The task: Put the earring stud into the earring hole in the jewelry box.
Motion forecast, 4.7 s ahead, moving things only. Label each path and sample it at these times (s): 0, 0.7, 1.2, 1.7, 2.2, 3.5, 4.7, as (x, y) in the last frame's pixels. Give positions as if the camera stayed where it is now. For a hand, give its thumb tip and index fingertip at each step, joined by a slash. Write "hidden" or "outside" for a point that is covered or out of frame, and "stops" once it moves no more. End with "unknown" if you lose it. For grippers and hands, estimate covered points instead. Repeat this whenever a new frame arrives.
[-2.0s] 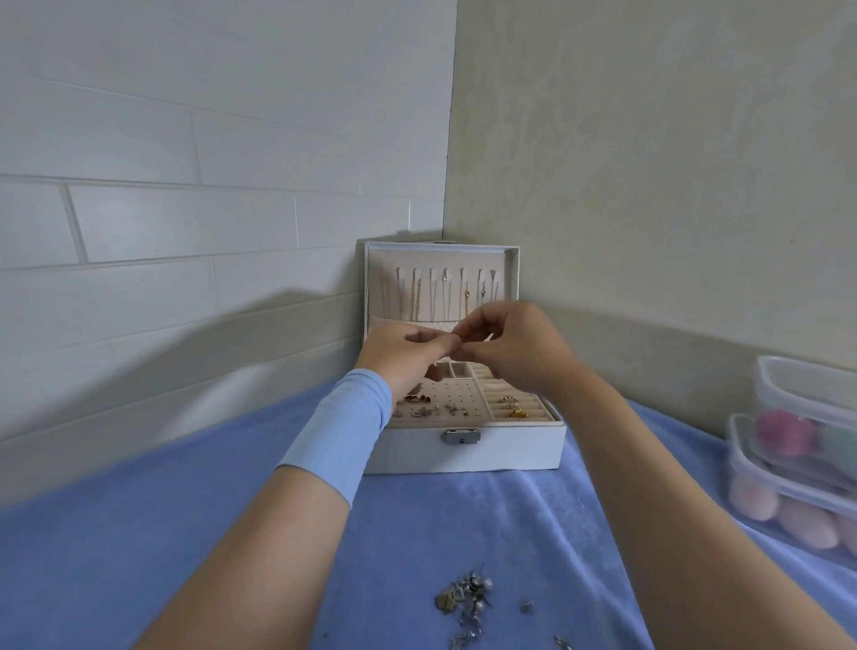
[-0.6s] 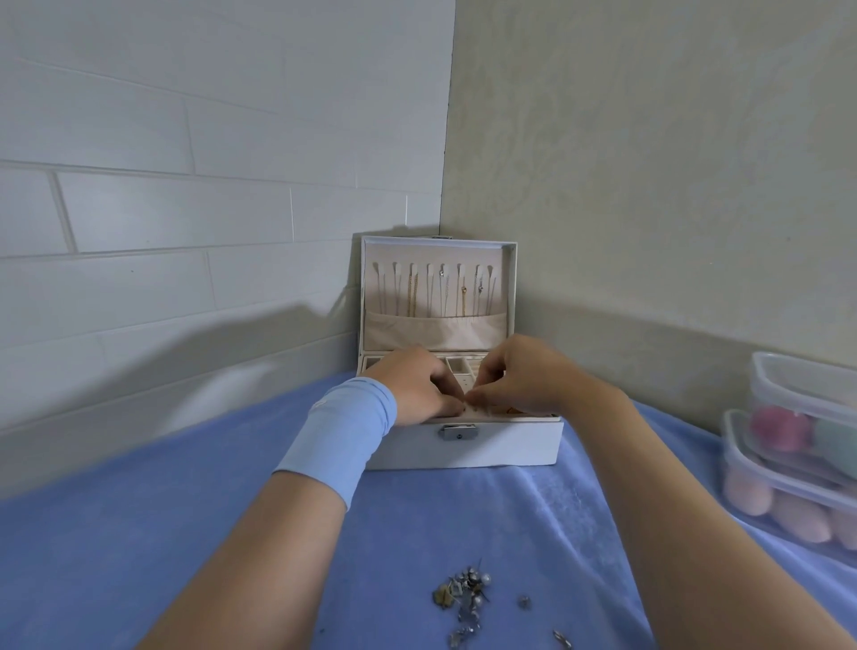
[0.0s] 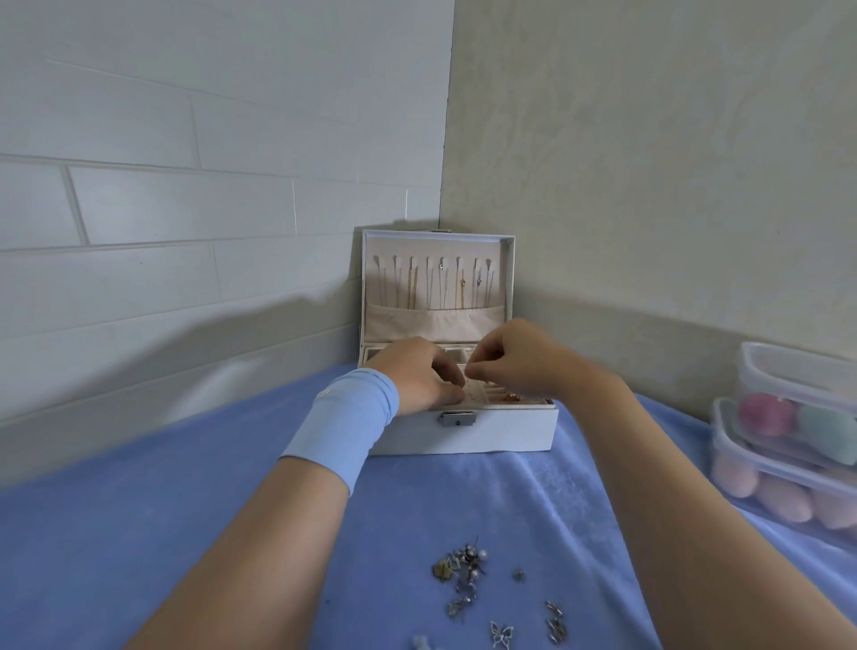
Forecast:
white pearl stud earring: (482, 553) (482, 553) (482, 553) (477, 507) (472, 499) (434, 340) (426, 355)
left hand: (464, 390)/(465, 386) (468, 550)/(461, 539) (463, 533)/(466, 533) (459, 506)/(460, 510) (446, 498)/(441, 504) (404, 327)/(410, 339) (401, 333)/(418, 325)
right hand: (463, 369)/(472, 380) (461, 548)/(455, 538) (477, 539)/(478, 543) (483, 495)/(462, 497) (484, 487)/(451, 499) (441, 342)/(436, 340) (432, 353)/(427, 356)

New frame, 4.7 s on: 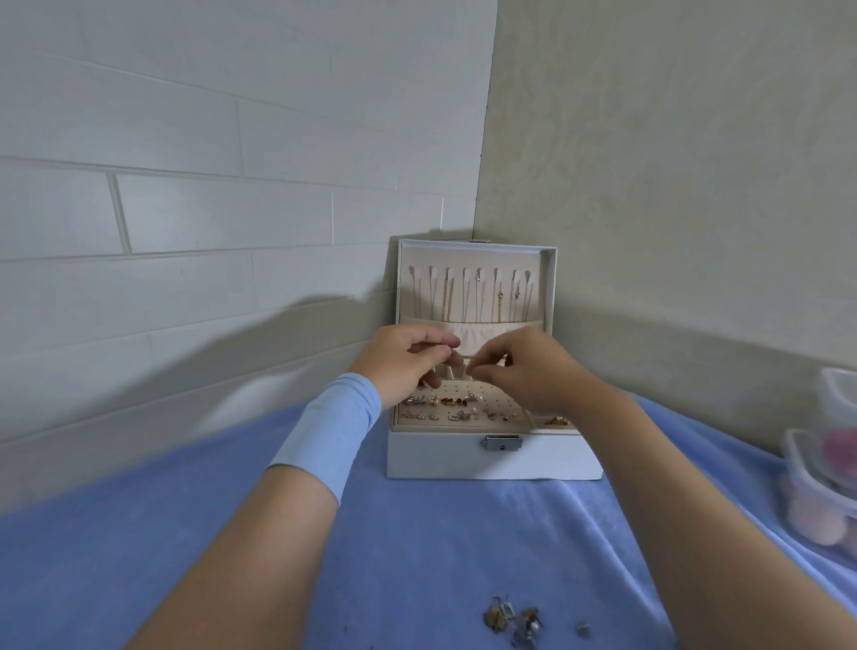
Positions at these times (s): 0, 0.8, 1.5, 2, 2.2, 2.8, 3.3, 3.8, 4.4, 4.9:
white pearl stud earring: (466, 373) (474, 360) (478, 382) (477, 390) stops
round gold stud earring: (495, 619) (495, 619) (495, 619) (495, 619) (495, 619) (495, 619) (489, 544) (483, 479) (471, 353) (467, 359)
left hand: (442, 348)/(459, 340) (464, 362)/(477, 352) (465, 392)/(479, 394) (467, 396)/(478, 395) (469, 389)/(478, 383) (485, 555)/(480, 548) (496, 575)/(495, 574) (482, 482)/(476, 497) (469, 351)/(472, 356) (462, 359)/(470, 357)
right hand: (473, 370)/(467, 373) (481, 357)/(478, 362) (486, 375)/(483, 377) (480, 373)/(482, 387) (490, 369)/(483, 378) (502, 601)/(496, 576) (527, 590)/(524, 590) (503, 476)/(498, 486) (497, 377)/(498, 379) (489, 393)/(491, 394)

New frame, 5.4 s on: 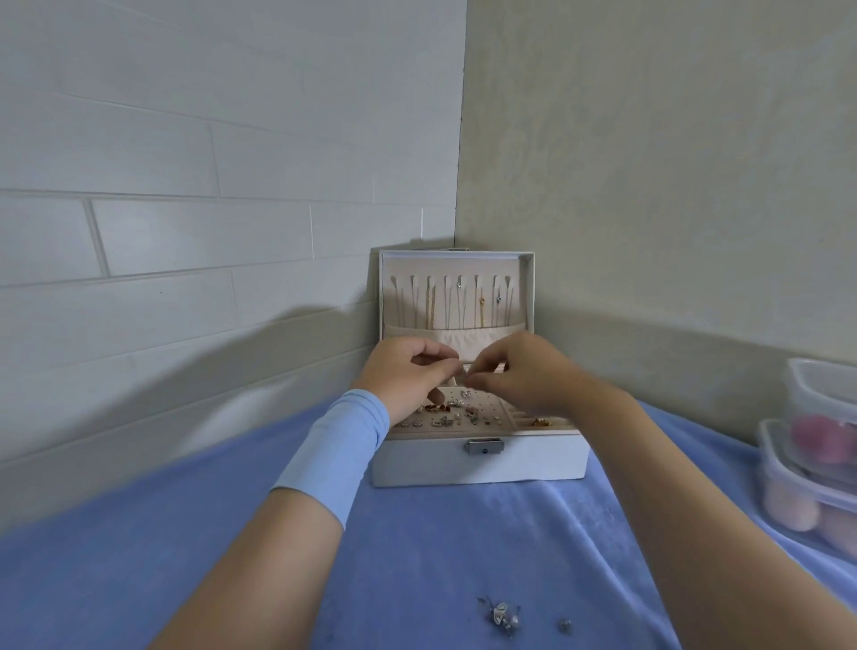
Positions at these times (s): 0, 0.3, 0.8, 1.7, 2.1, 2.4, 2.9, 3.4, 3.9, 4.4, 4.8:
round gold stud earring: (461, 363) (463, 351) (477, 400) (475, 412) (477, 409) (481, 410) (489, 410) hidden hidden hidden hidden
small silver stud earring: (564, 626) (564, 626) (564, 626) (564, 626) (564, 626) (564, 626) (564, 626) (562, 623) (506, 485) (463, 378) (426, 326)
silver crystal stud earring: (501, 614) (501, 614) (501, 614) (501, 614) (501, 614) (501, 614) (501, 614) (501, 614) (485, 561) (452, 419) (433, 338)
left hand: (458, 358)/(461, 359) (460, 343)/(463, 361) (477, 400)/(478, 404) (474, 406)/(481, 411) (475, 408)/(481, 411) (473, 408)/(480, 409) (476, 408)/(479, 406) (514, 609)/(512, 586) (494, 559)/(487, 564) (460, 419)/(462, 418) (432, 338)/(438, 349)
right hand: (465, 380)/(466, 387) (459, 369)/(461, 358) (484, 401)/(483, 396) (487, 400)/(477, 406) (486, 400)/(474, 404) (484, 399)/(476, 399) (498, 394)/(485, 400) (545, 629)/(531, 599) (495, 572)/(500, 592) (469, 377)/(471, 395) (434, 322)/(429, 320)

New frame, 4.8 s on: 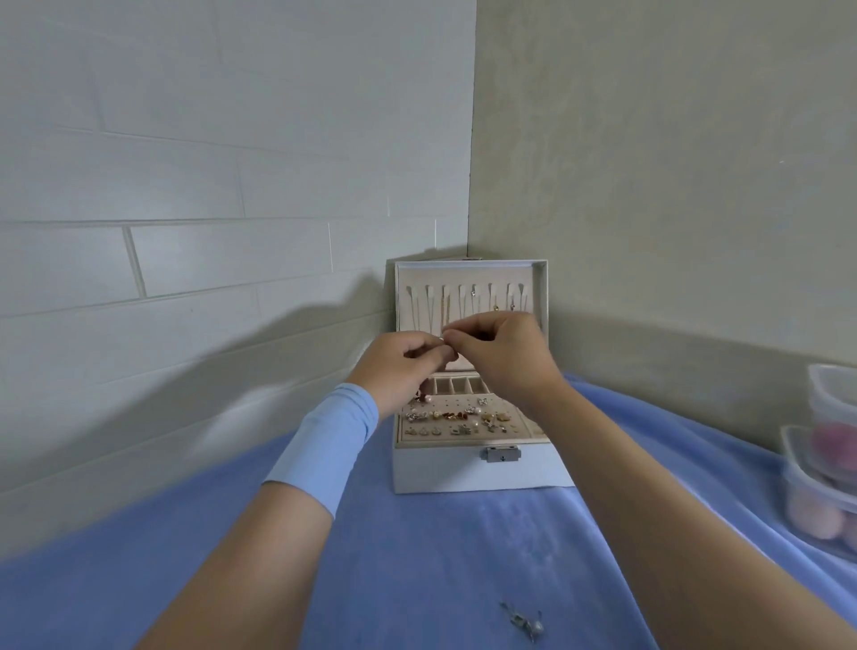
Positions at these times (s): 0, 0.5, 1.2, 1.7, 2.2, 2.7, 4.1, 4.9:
small silver stud earring: (443, 336) (438, 351) (426, 400) hidden hidden hidden hidden hidden
silver crystal stud earring: (450, 348) (427, 358) (421, 355) (422, 353) (435, 377) (437, 395) hidden hidden
gray pearl stud earring: (537, 626) hidden hidden hidden hidden hidden (527, 617) (496, 546)
left hand: (449, 349)/(455, 360) (423, 357)/(430, 361) (418, 350)/(416, 356) (417, 349)/(424, 351) (424, 377)/(435, 379) (427, 392)/(434, 392) (529, 608)/(522, 590) (470, 512)/(479, 513)
right hand: (450, 333)/(446, 331) (441, 356)/(437, 353) (429, 398)/(431, 400) (427, 368)/(422, 348) (439, 379)/(442, 381) (439, 388)/(449, 398) (539, 620)/(528, 612) (504, 543)/(510, 559)

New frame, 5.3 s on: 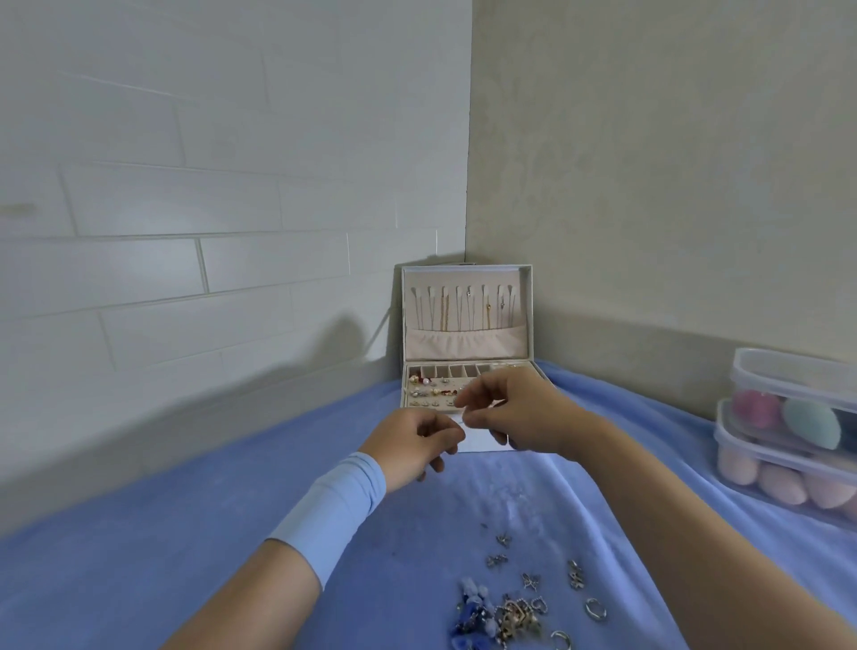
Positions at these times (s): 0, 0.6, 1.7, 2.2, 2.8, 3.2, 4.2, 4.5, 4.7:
gray pearl stud earring: (461, 411) (442, 353) (439, 391) hidden hidden hidden hidden hidden hidden
left hand: (456, 429)/(460, 441) (436, 352)/(443, 359) (426, 350)/(434, 353) (442, 336)/(450, 340) (447, 334)/(452, 342) (454, 362)/(461, 365) (489, 397)/(488, 384) (492, 399)/(490, 392) (494, 463)/(485, 464)
right hand: (469, 417)/(461, 409) (447, 350)/(449, 357) (441, 391)/(438, 392) (445, 338)/(447, 332) (449, 340)/(448, 330) (482, 360)/(484, 358) (494, 382)/(493, 389) (487, 386)/(493, 399) (495, 461)/(487, 466)

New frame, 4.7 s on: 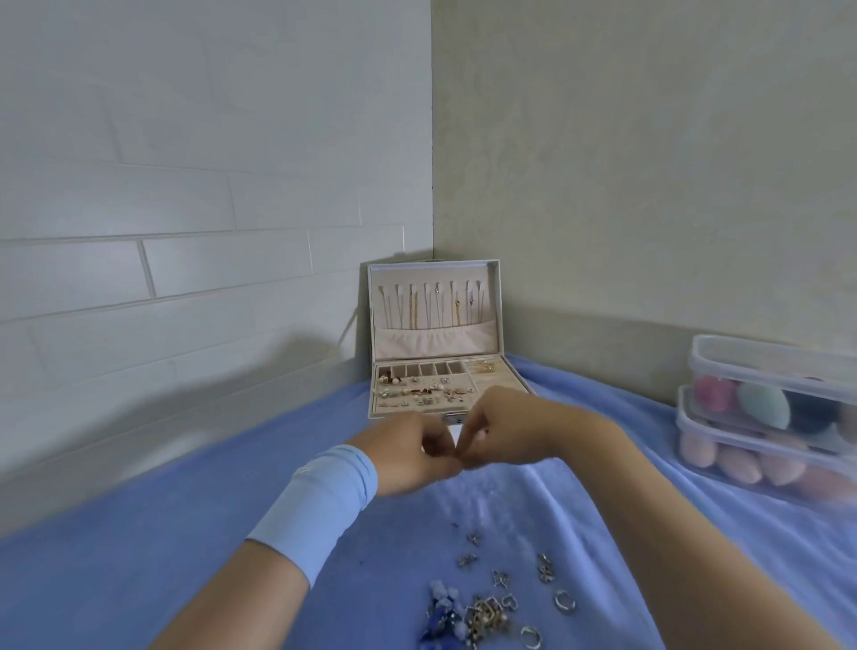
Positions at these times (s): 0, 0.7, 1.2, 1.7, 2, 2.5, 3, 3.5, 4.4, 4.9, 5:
dark silver stud earring: (474, 539) (471, 531) (441, 461) (429, 350) (423, 337) (411, 334) (422, 376) (422, 377) hidden hidden hidden
left hand: (463, 462)/(454, 464) (461, 509)/(456, 515) (436, 464)/(447, 458) (422, 353)/(427, 359) (415, 346)/(423, 354) (414, 343)/(419, 352) (400, 344)/(404, 353) (398, 343)/(407, 339) (408, 354)/(408, 338) (389, 399)/(395, 395) (389, 398)/(397, 394)
right hand: (465, 460)/(457, 465) (473, 529)/(471, 530) (451, 469)/(447, 468) (432, 356)/(433, 350) (431, 337)/(423, 334) (419, 332)/(414, 332) (423, 372)/(424, 376) (424, 370)/(422, 375) (412, 355)/(411, 355) (403, 389)/(398, 391) (403, 389)/(398, 392)

